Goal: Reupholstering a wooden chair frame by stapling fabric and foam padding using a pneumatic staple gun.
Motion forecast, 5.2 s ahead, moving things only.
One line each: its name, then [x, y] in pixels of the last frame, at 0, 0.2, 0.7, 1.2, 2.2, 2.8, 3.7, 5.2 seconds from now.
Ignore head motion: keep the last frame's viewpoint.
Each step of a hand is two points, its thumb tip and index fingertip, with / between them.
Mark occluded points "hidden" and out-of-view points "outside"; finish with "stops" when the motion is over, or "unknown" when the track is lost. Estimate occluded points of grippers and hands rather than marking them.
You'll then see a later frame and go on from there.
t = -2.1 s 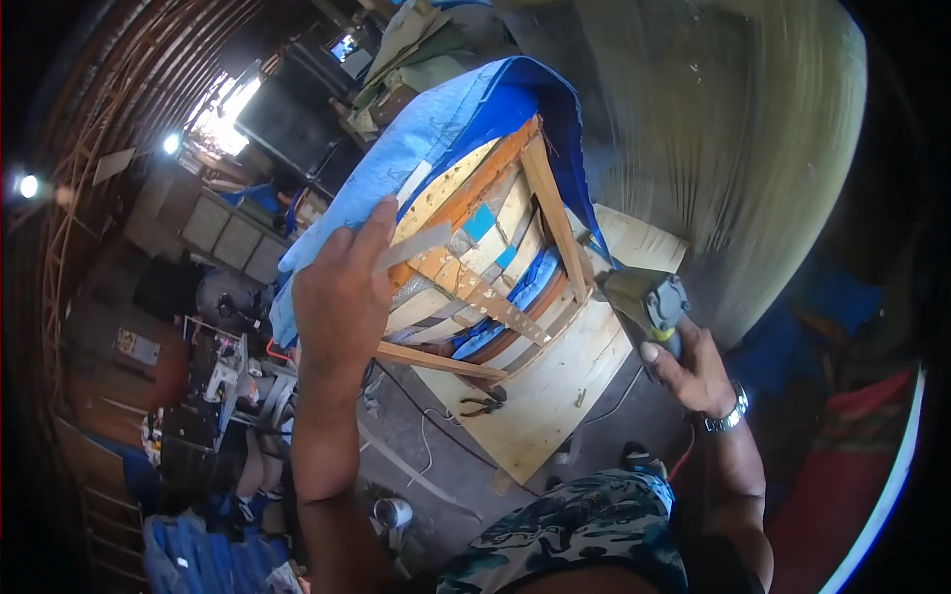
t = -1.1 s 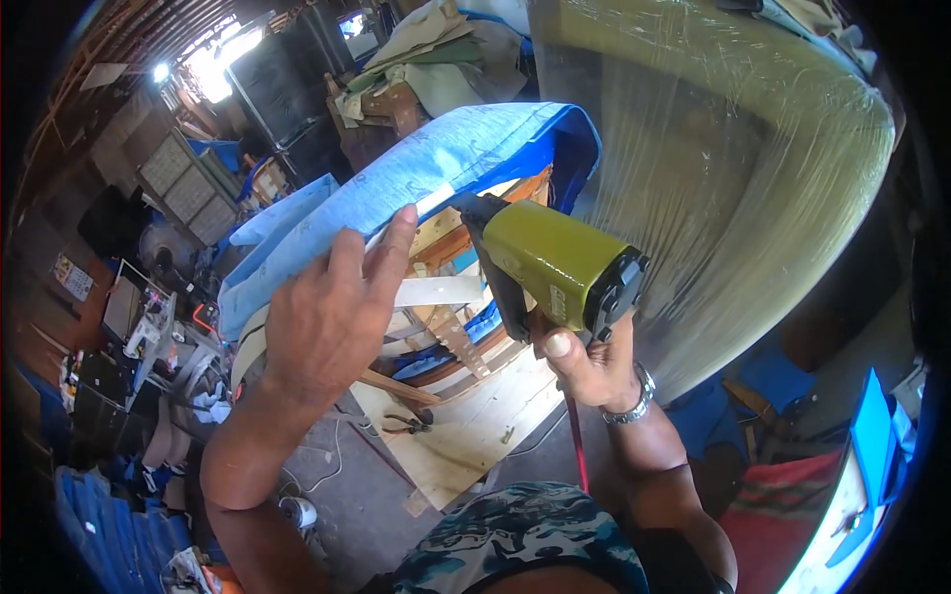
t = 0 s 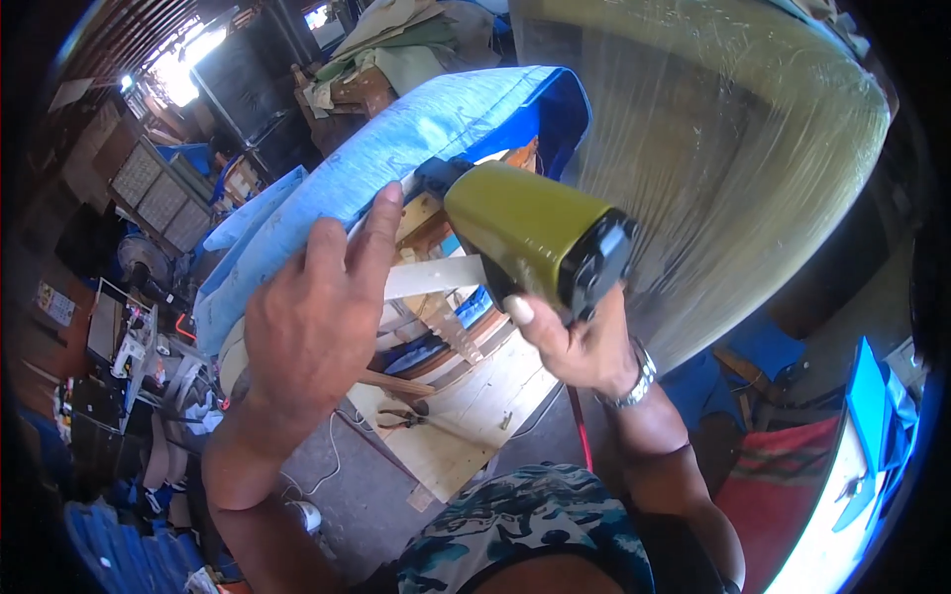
olive-green pneumatic staple gun: [528, 235] [555, 262] [566, 277] [501, 268] [526, 258] [516, 274] [534, 416] [548, 477]
long pale cardboard tack strip: [360, 230] [359, 236] [331, 283] [310, 272] [317, 273] [323, 273] [231, 369] [226, 363]
shorter pale cardboard tack strip: [409, 279] [400, 274] [368, 312] [353, 292] [377, 308] [360, 292] [286, 296] [335, 535]
left hand: [354, 256]/[393, 193] [356, 264]/[398, 199] [326, 308]/[364, 244] [311, 296]/[350, 234] [312, 302]/[351, 234] [314, 298]/[356, 231] [241, 371]/[243, 349] [386, 530]/[385, 520]
right hand: [509, 306]/[522, 288] [547, 333]/[552, 331] [561, 373]/[554, 314] [502, 356]/[501, 333] [499, 352]/[502, 284] [504, 356]/[503, 311] [496, 472]/[509, 467] [537, 494]/[552, 488]

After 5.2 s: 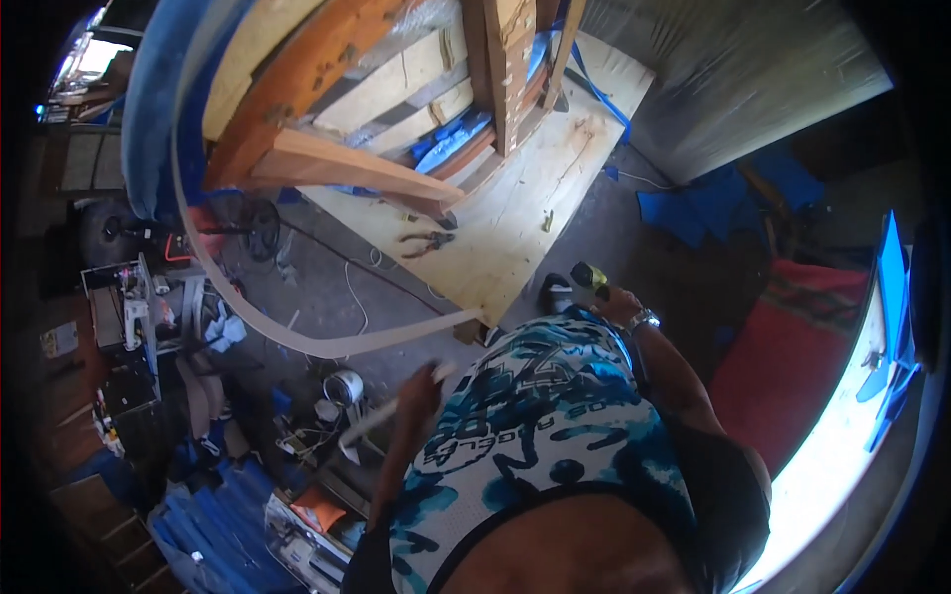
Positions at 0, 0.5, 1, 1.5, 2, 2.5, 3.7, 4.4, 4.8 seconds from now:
olive-green pneumatic staple gun: [593, 282] [612, 297] [614, 322] [636, 316] [524, 275] [477, 238] [486, 252] stops
long pale cardboard tack strip: [201, 252] [201, 252] [201, 252] [201, 252] [201, 252] [201, 252] [333, 50] [340, 35] [350, 35]
shorter pale cardboard tack strip: [389, 407] [602, 257] [593, 150] [506, 175] [489, 192] stops
left hand: [438, 378]/[433, 366] [622, 254]/[593, 259] [530, 223]/[533, 212] [436, 281]/[429, 278] [457, 342]/[459, 336] [189, 308]/[204, 284] [260, 115]/[222, 90] [235, 99]/[221, 114] [244, 94]/[230, 114]
right hand: [592, 301]/[603, 293] [610, 315]/[622, 303] [611, 337]/[620, 334] [626, 329]/[644, 314] [539, 287]/[547, 267] [490, 257]/[488, 242] [283, 63]/[243, 40] [287, 27]/[240, 38] [280, 26]/outside

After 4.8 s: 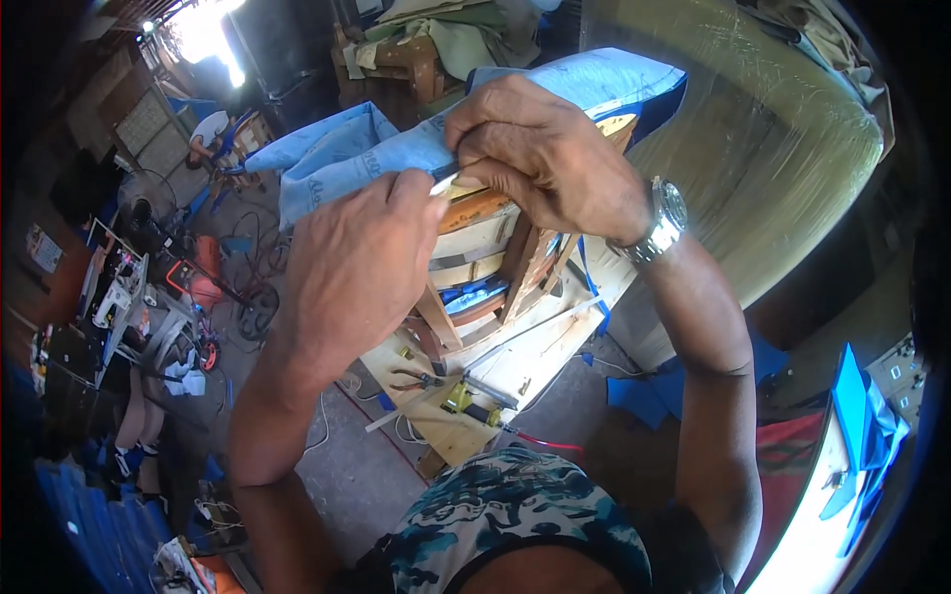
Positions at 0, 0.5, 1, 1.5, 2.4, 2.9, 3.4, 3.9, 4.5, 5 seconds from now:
long pale cardboard tack strip: [443, 184] [451, 179] [435, 184] [445, 179] [426, 179] [427, 181] [457, 170] [452, 172] [449, 170] [420, 166]
left hand: [437, 200]/[415, 204] [442, 195]/[418, 204] [421, 206]/[399, 214] [405, 210]/[392, 214] [390, 202]/[382, 206] [398, 209]/[387, 212] [453, 188]/[428, 192] [448, 188]/[425, 195] [445, 175]/[419, 189] [444, 172]/[424, 183]
right hand: [473, 177]/[476, 156] [510, 165]/[515, 141] [521, 160]/[535, 138] [555, 151]/[549, 97] [544, 135]/[535, 87] [520, 149]/[523, 87] [512, 156]/[528, 85] [524, 145]/[538, 85] [509, 148]/[541, 85] [524, 154]/[557, 92]

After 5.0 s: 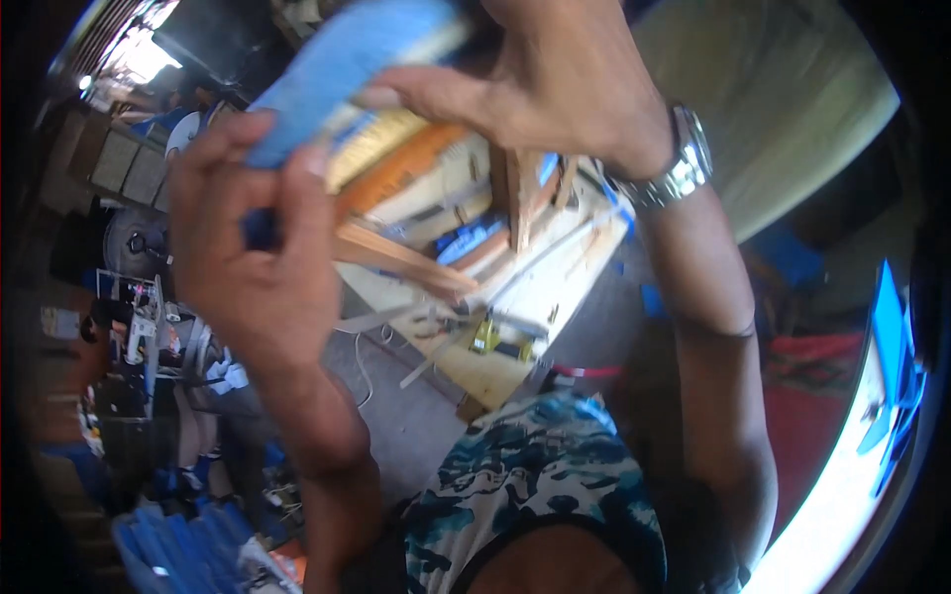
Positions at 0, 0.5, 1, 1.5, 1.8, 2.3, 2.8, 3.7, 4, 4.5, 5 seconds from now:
olive-green pneumatic staple gun: [502, 337] [490, 343] [504, 351] [639, 312] [552, 259] [536, 247] [700, 307] [676, 151] [658, 132] [658, 133] [625, 134]
long pale cardboard tack strip: [339, 126] [334, 130] [347, 114] [350, 127] [357, 137] [356, 137] [346, 127] [403, 65] [392, 77] [394, 74] [388, 80]
left hand: [309, 158]/[290, 186] [293, 185]/[283, 215] [305, 165]/[277, 210] [323, 166]/[289, 211] [316, 169]/[295, 207] [323, 172]/[296, 213] [311, 173]/[243, 165] [429, 62]/[355, 38] [422, 66]/[351, 26] [419, 68]/[351, 37] [416, 64]/[349, 28]
right hand: [407, 88]/outside [496, 361]/[502, 342] [504, 368]/[518, 358] [582, 374]/[598, 335] [514, 332]/[516, 304] [511, 320]/[515, 270] [630, 374]/[626, 290] [631, 273]/[605, 153] [626, 259]/[584, 141] [619, 264]/[585, 152] [552, 236]/[565, 144]

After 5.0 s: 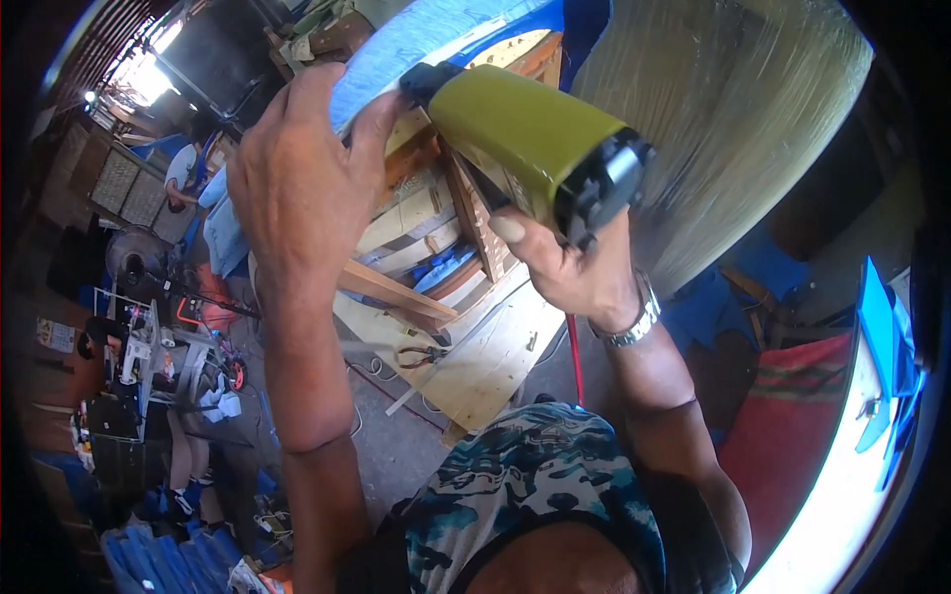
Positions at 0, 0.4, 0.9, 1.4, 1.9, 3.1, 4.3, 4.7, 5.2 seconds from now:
olive-green pneumatic staple gun: [528, 146] [533, 163] [517, 164] [505, 186] [480, 186] [577, 111] [560, 389] [480, 451] [480, 437]
long pale cardboard tack strip: [364, 119] [340, 140] [334, 147] [313, 172] [313, 172] [372, 112] [270, 292] [264, 294] [248, 254]
left hand: [384, 107]/[337, 78] [358, 145]/[329, 78] [359, 145]/[329, 75] [296, 104]/[320, 89] [285, 87]/[326, 82] [354, 129]/[334, 82] [290, 254]/[261, 254] [283, 292]/[287, 270] [251, 255]/[268, 233]
right hand: [487, 237]/[505, 165] [515, 271]/[517, 189] [485, 280]/[490, 197] [475, 297]/[489, 205] [447, 278]/[469, 211] [563, 184]/[541, 166] [557, 406]/[567, 413] [467, 465]/[484, 463] [474, 457]/[489, 450]

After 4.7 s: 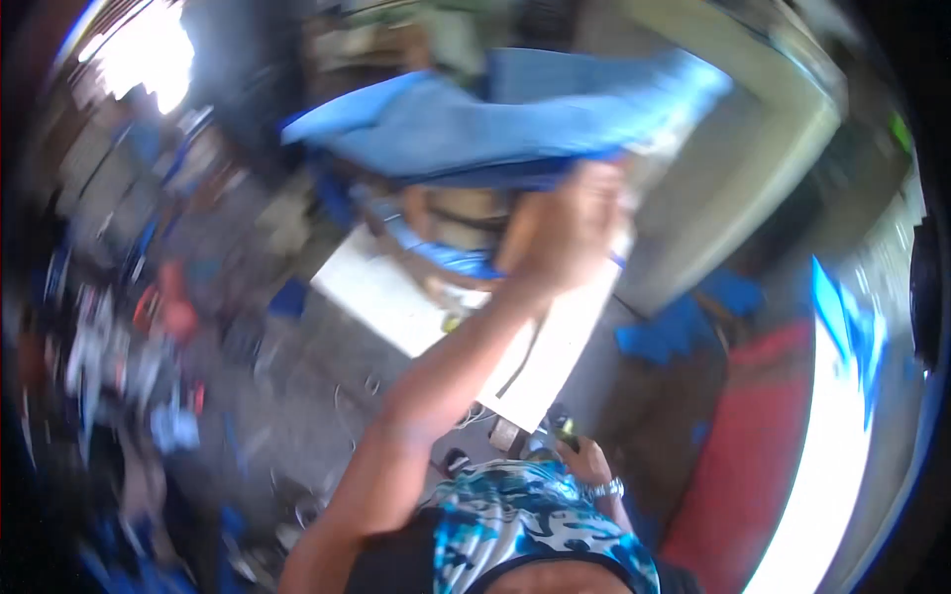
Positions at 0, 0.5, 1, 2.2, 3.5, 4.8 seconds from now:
olive-green pneumatic staple gun: [565, 431] [559, 423] [587, 385] [538, 378] stops
long pale cardboard tack strip: [621, 186] [653, 149] [640, 142] [627, 152] [641, 140] [592, 157]
left hand: [626, 192]/[621, 179] [644, 151]/[622, 145] [636, 155]/[610, 136] [614, 163]/[607, 146] [624, 153]/[621, 143] [583, 178]/[575, 143]
right hand: [560, 443]/[567, 444] [554, 441]/[562, 435] [577, 405]/[583, 401] [595, 296]/[599, 284] [645, 138]/[639, 127] [606, 174]/[596, 141]

